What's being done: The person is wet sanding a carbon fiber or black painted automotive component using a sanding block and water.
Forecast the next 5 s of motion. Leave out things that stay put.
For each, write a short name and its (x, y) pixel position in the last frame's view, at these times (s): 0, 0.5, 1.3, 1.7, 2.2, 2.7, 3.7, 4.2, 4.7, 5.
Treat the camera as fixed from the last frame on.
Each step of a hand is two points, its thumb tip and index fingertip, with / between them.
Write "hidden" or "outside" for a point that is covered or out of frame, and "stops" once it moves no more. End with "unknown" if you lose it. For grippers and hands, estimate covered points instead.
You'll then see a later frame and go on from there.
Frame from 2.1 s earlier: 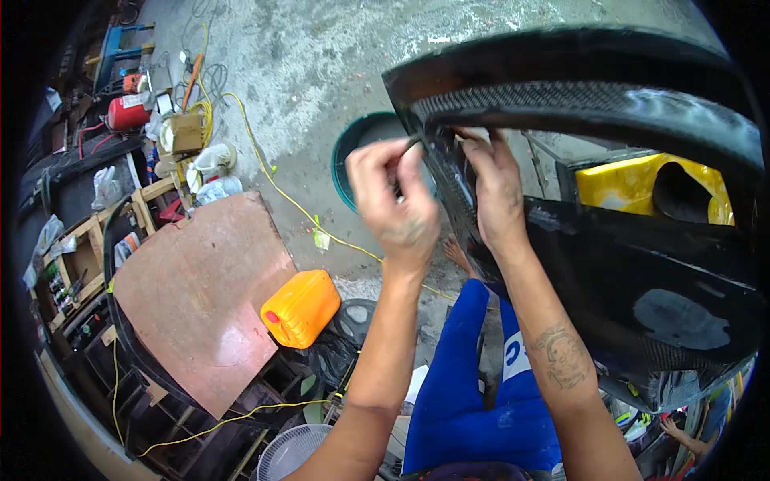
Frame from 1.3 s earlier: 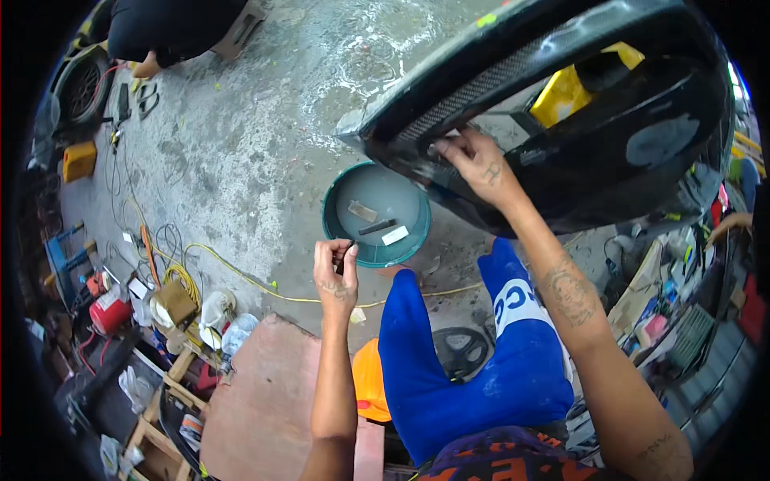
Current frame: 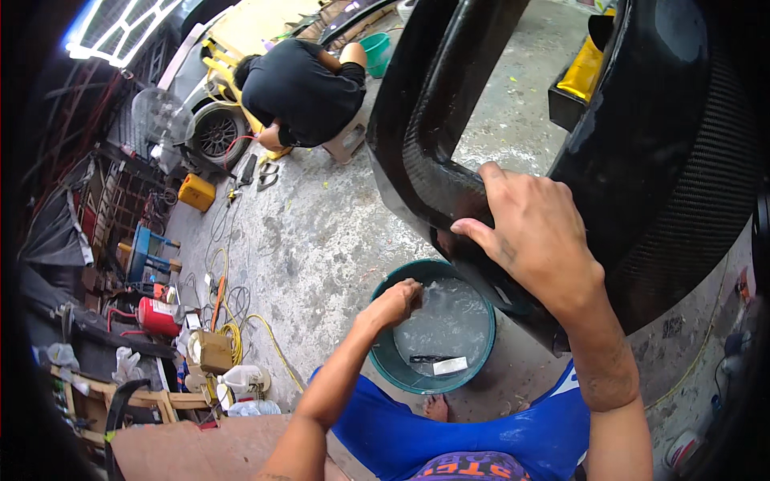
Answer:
small dark sandpaper piece: (415, 292) (391, 144) (423, 291) (467, 313) (455, 311) (450, 287) (438, 283) (433, 281) (435, 278) (429, 274)
left hand: (422, 297)/(424, 293) (411, 144)/(407, 128) (424, 295)/(421, 292) (471, 322)/(469, 316) (457, 320)/(455, 317) (445, 297)/(448, 292) (434, 311)/(434, 308) (433, 291)/(436, 284) (436, 289)/(438, 282) (434, 284)/(438, 276)
right hand: (472, 222)/(495, 195) (470, 234)/(481, 180) (453, 194)/(491, 162) (466, 194)/(463, 106) (459, 222)/(460, 150) (456, 228)/(450, 174) (454, 338)/(455, 335) (452, 328)/(443, 307) (443, 326)/(444, 306) (435, 326)/(444, 305)

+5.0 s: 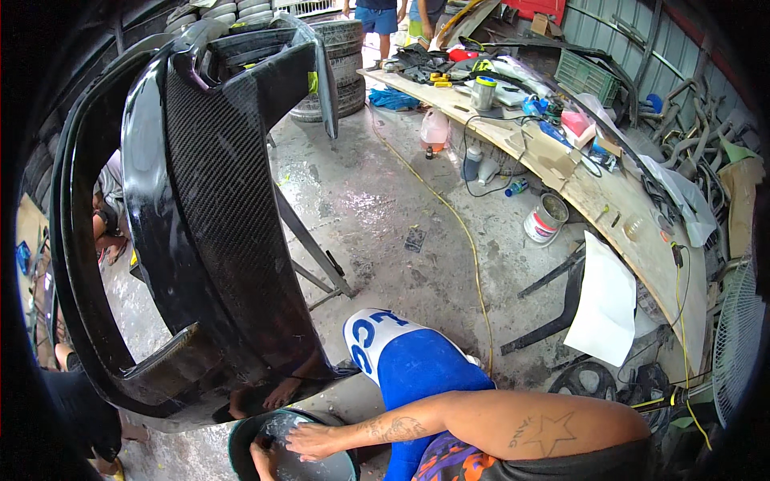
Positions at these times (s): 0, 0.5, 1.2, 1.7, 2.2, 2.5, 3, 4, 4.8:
small dark sandpaper piece: (265, 443) (262, 444) hidden hidden hidden hidden (259, 427) (287, 436) (284, 453)
long black sanding stick: (301, 468) (301, 468) (301, 468) (301, 468) (301, 468) (301, 468) (301, 468) (270, 467) (275, 478)
left hand: (276, 443)/(270, 437) (273, 441)/(264, 434) (282, 443)/(275, 437) (295, 422)/(288, 419) (288, 420)/(283, 416) (303, 444)/(301, 443) (269, 428)/(261, 419) (282, 456)/(285, 457) (281, 454)/(284, 459)
right hand: (304, 461)/(289, 446) (303, 459)/(296, 448) (318, 454)/(316, 446) (334, 444)/(319, 432) (321, 415)/(305, 408) (313, 436)/(302, 426) (293, 433)/(284, 416) (280, 427)/(289, 423) (274, 444)/(269, 437)

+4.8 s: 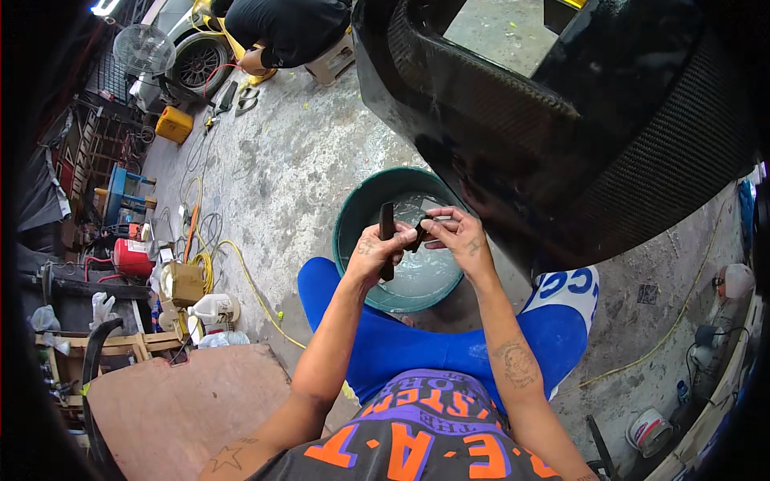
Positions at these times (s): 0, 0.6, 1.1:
long black sanding stick: (386, 240) (382, 243) (400, 259)
left hand: (414, 232)/(408, 235) (405, 229)/(400, 234) (394, 219)/(419, 230)
right hand: (425, 222)/(428, 213) (431, 235)/(428, 223) (435, 246)/(421, 228)

